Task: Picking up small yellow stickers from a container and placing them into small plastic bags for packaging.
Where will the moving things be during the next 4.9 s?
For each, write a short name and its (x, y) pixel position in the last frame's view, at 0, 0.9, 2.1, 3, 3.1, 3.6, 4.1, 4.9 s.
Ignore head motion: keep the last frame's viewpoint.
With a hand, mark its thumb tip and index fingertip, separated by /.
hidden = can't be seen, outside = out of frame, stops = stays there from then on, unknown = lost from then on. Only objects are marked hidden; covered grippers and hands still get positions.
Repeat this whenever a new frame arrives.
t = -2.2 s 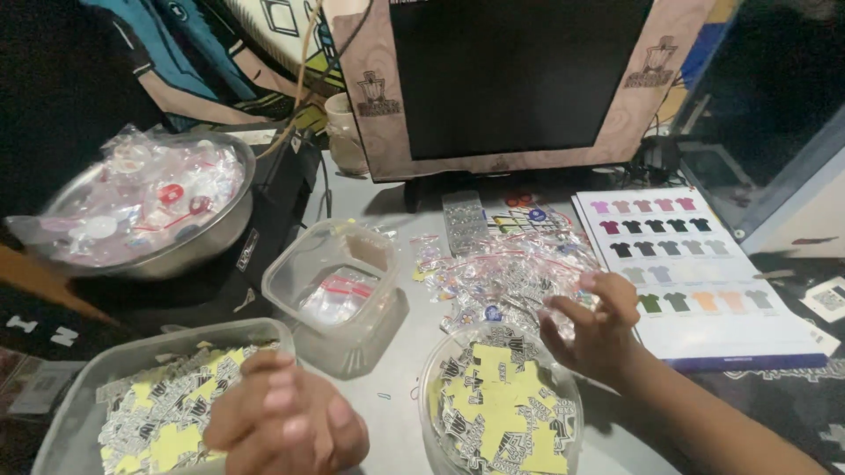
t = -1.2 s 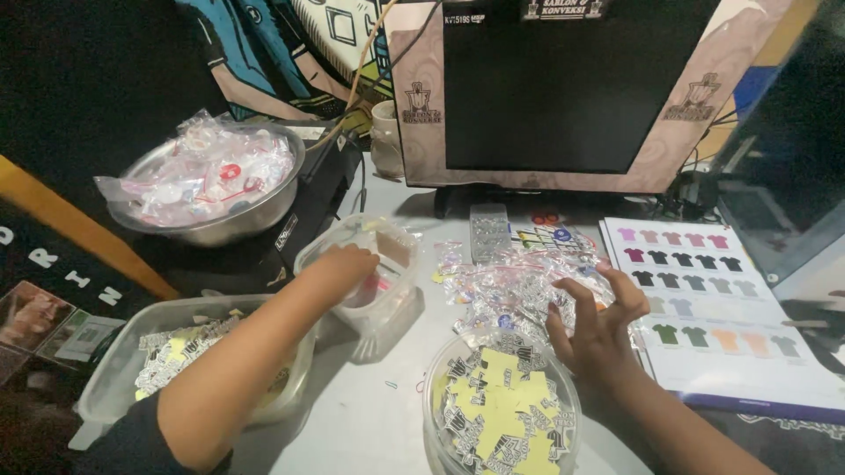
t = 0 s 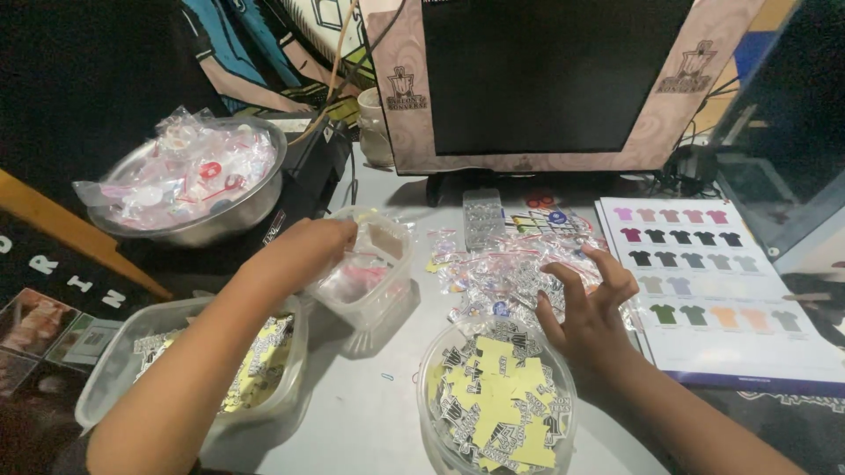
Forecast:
small clear zip bag with red seal: (346, 270) (481, 271) (505, 278) (518, 212) (521, 204) (522, 201) (524, 197) (530, 202)
left hand: (335, 256)/(343, 253) (468, 279)/(469, 269) (478, 267)/(484, 277) (518, 212)/(514, 218) (517, 212)/(516, 219) (517, 211)/(505, 226) (519, 209)/(503, 225) (519, 199)/(513, 199)
right hand: (543, 296)/(547, 271) (538, 299)/(543, 274) (523, 277)/(512, 274) (520, 228)/(523, 224) (521, 223)/(524, 222) (524, 218)/(518, 219) (535, 199)/(554, 217) (542, 205)/(550, 224)

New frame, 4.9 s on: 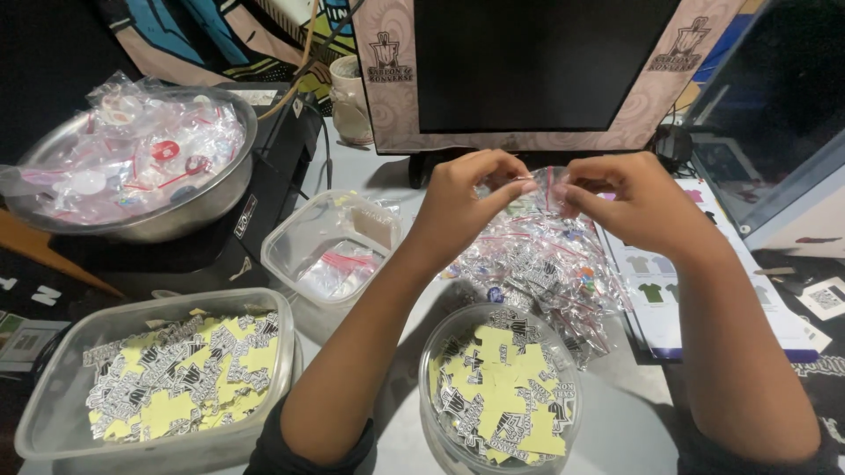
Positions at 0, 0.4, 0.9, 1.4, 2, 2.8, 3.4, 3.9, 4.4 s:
small clear zip bag with red seal: (545, 189) (546, 190) (543, 188) (536, 195) (533, 197) (493, 228) (481, 218) (483, 228) (510, 241)
black-and-white logo sticker: hidden hidden hidden hidden hidden hidden hidden (511, 318) (522, 265)
left hand: (536, 186)/(528, 186) (549, 220)/(552, 153) (550, 206)/(536, 160) (548, 199)/(534, 183) (553, 214)/(541, 180) (514, 239)/(501, 207) (501, 224)/(486, 195) (503, 237)/(488, 207) (515, 263)/(508, 219)
right hand: (555, 192)/(562, 212) (557, 192)/(567, 218) (556, 194)/(559, 195) (555, 196)/(536, 205) (626, 140)/(612, 138) (521, 321)/(514, 305) (510, 294)/(499, 295) (507, 309)/(496, 302) (538, 251)/(534, 240)

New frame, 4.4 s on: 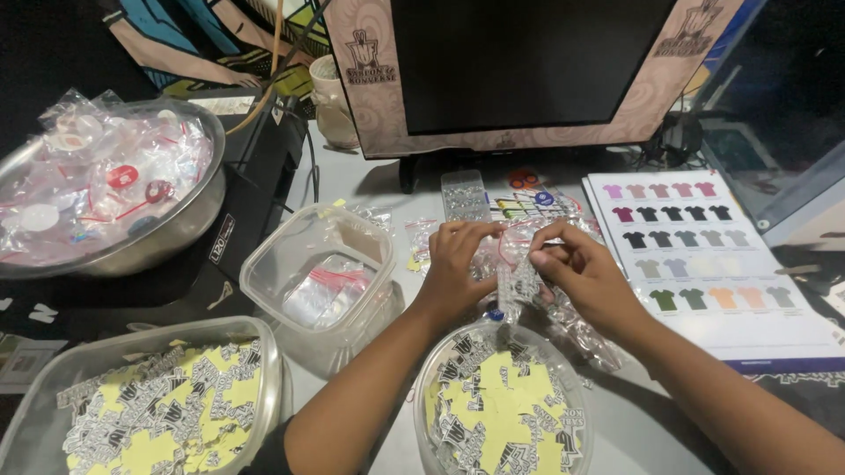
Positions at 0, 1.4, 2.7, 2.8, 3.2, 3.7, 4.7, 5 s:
small clear zip bag with red seal: (506, 253) (517, 264) (522, 271) (521, 269) (524, 268) (520, 275) (522, 274) (528, 278)
left hand: (512, 276)/(503, 229) (522, 284)/(517, 241) (521, 289)/(524, 249) (520, 287)/(524, 243) (530, 293)/(533, 242) (523, 277)/(523, 252) (519, 264)/(516, 259) (524, 267)/(521, 262)
right hand: (536, 266)/(531, 253) (525, 267)/(532, 260) (531, 280)/(530, 273) (527, 275)/(527, 269) (526, 277)/(524, 264) (529, 278)/(526, 265) (527, 280)/(524, 270) (529, 286)/(526, 272)

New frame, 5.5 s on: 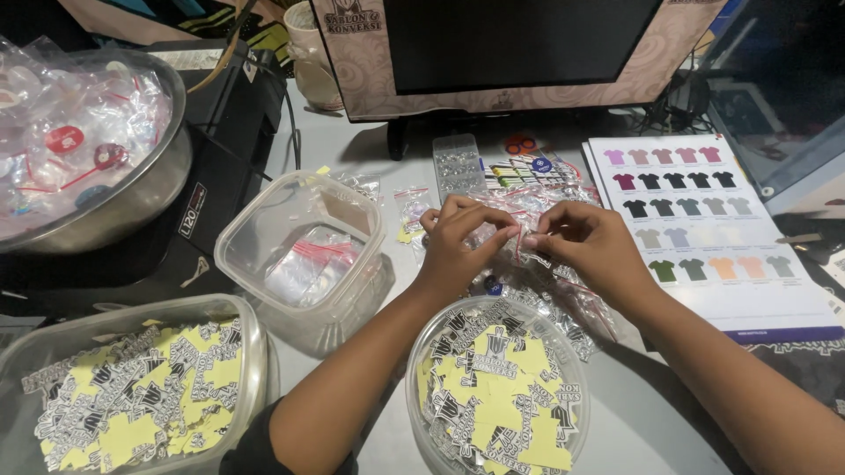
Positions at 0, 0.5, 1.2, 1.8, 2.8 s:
black-and-white logo sticker: (527, 243) (527, 245) (533, 237) (538, 229) (527, 242)
left hand: (517, 230)/(514, 224) (520, 236)/(517, 228) (525, 240)/(522, 232) (522, 231)/(514, 223) (521, 250)/(513, 240)

